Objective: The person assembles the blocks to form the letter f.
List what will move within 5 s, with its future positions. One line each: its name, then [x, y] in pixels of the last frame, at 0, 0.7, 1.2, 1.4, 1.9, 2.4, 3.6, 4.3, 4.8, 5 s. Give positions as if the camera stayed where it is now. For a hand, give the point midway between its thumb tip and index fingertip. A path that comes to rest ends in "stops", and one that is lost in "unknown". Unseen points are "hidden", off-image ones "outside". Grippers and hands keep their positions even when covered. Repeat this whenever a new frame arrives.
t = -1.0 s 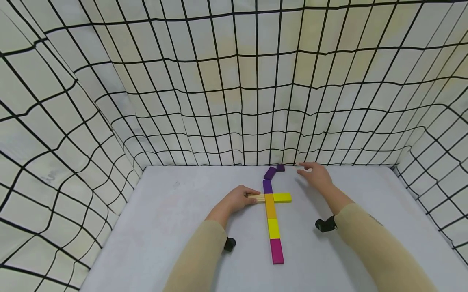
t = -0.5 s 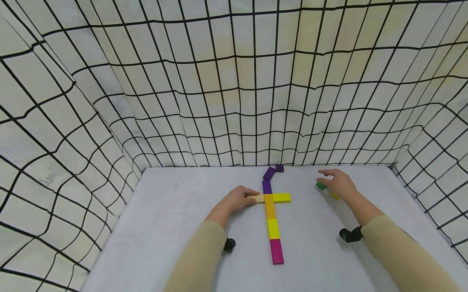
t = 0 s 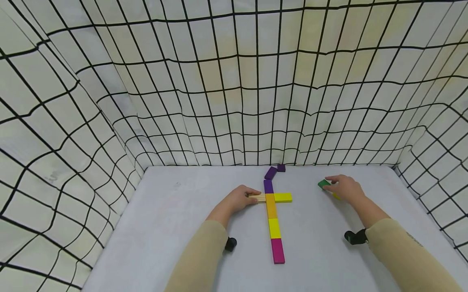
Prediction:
small green block: [323, 184] [318, 181] [309, 177] [303, 175] [293, 173] [291, 170] stops
right hand: [315, 182] [310, 181] [301, 177] [295, 176] [285, 173] [283, 170] [282, 169] [290, 167] [310, 173] [319, 178]

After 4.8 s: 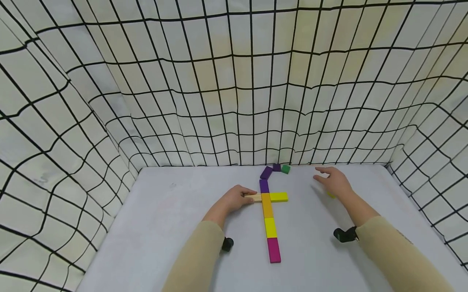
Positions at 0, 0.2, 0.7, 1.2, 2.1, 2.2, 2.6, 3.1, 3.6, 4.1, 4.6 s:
small yellow block: [331, 195] [331, 195] [331, 195] [333, 191] [334, 192] [333, 192] [325, 189] [310, 184] [298, 178] [295, 176] [294, 176]
right hand: [305, 173] [314, 177] [326, 187] [325, 190] [325, 192] [324, 192] [315, 189] [300, 184] [289, 179] [285, 176] [285, 177]

